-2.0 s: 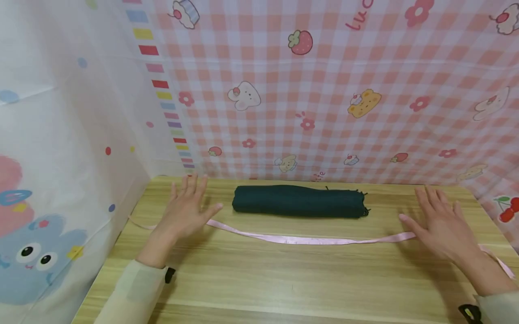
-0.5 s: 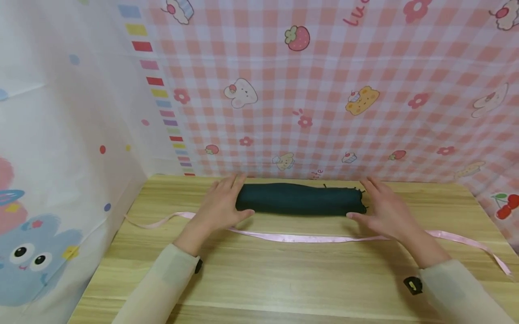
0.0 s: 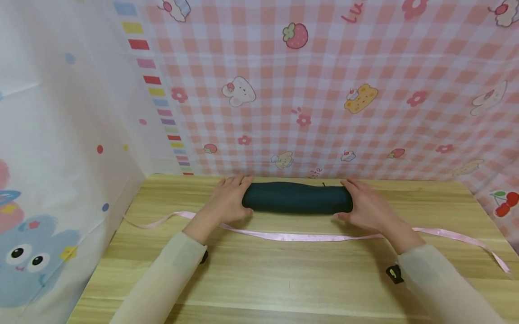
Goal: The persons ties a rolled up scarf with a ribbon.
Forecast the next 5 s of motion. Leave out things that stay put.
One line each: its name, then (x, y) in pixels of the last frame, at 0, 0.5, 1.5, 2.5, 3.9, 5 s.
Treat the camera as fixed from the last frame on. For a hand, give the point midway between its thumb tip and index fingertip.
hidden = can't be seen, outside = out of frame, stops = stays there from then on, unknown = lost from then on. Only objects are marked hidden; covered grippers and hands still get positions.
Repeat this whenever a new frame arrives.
dark green rolled scarf: (296, 198) (295, 198) (295, 199) (303, 195) (303, 225) (300, 231)
left hand: (253, 192) (248, 196) (244, 199) (247, 180) (279, 175) (287, 171)
right hand: (334, 196) (330, 200) (333, 202) (351, 213) (323, 274) (305, 288)

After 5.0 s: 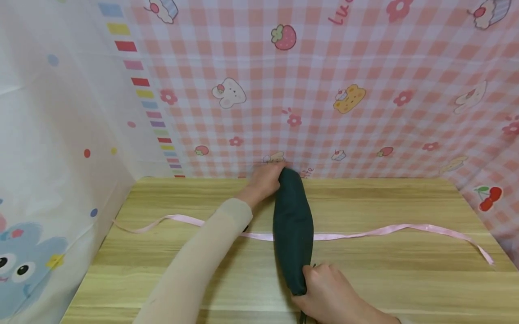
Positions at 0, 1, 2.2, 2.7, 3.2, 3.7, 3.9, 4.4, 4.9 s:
dark green rolled scarf: (293, 230) (292, 242) stops
left hand: (280, 171) (260, 166) (238, 213) (233, 231) (231, 233) (230, 234) (230, 232) (239, 212) (254, 202)
right hand: (298, 287) (326, 234) (340, 224) (335, 234) (338, 238) (339, 239) (340, 234) (336, 219) (327, 212)

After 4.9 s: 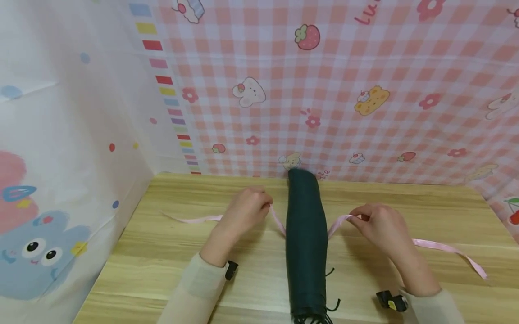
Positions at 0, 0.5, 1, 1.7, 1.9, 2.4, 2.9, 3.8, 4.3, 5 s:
pink satin ribbon: (330, 233) (331, 227) (330, 223) (303, 207) (307, 207) (308, 211) (309, 213) (309, 217) (309, 218) (308, 221)
left hand: (269, 202) (278, 203) (288, 202) (302, 201) (302, 203) (306, 205) (309, 208) (299, 209) (290, 210) (268, 212)
right hand: (343, 216) (336, 206) (326, 202) (312, 204) (311, 202) (308, 205) (306, 206) (316, 204) (321, 205) (337, 212)

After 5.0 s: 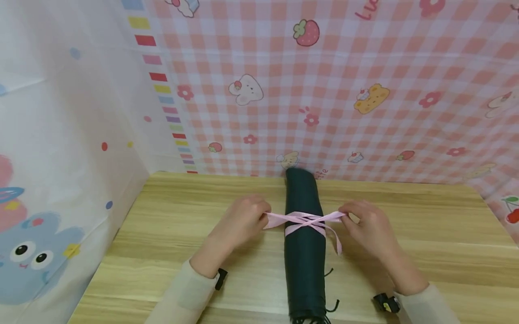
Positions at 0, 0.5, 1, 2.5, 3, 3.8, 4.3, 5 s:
left hand: (266, 212) (244, 211) (222, 211) (199, 219) (199, 218) (200, 222) (202, 225) (232, 209)
right hand: (335, 211) (353, 215) (372, 218) (407, 234) (412, 233) (408, 240) (406, 238) (383, 225)

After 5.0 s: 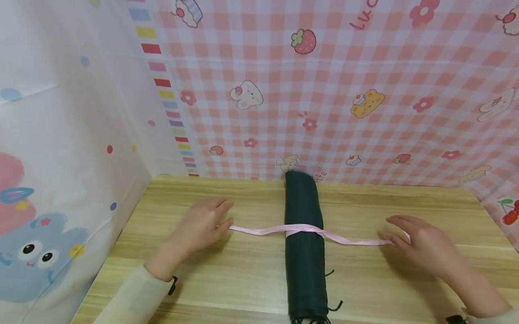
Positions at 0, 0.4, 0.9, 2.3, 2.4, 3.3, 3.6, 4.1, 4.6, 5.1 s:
left hand: (233, 211) (254, 219) (262, 232) (240, 218) (240, 218) (249, 205) (252, 204) (251, 206) (253, 202) (259, 192)
right hand: (381, 226) (358, 227) (340, 240) (360, 233) (360, 233) (358, 218) (357, 212) (357, 209) (357, 207) (350, 197)

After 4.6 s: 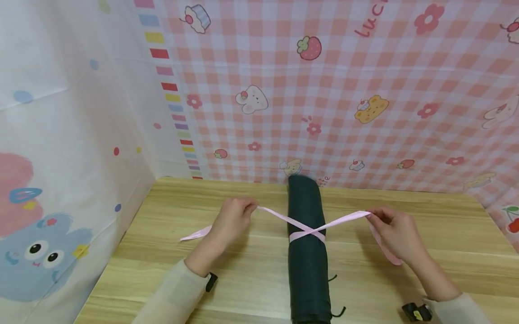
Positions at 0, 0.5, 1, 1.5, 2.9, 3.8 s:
left hand: (256, 205) (262, 195) (264, 193) (271, 191) (286, 188) (301, 196)
right hand: (360, 212) (354, 202) (348, 201) (343, 197) (327, 193) (307, 202)

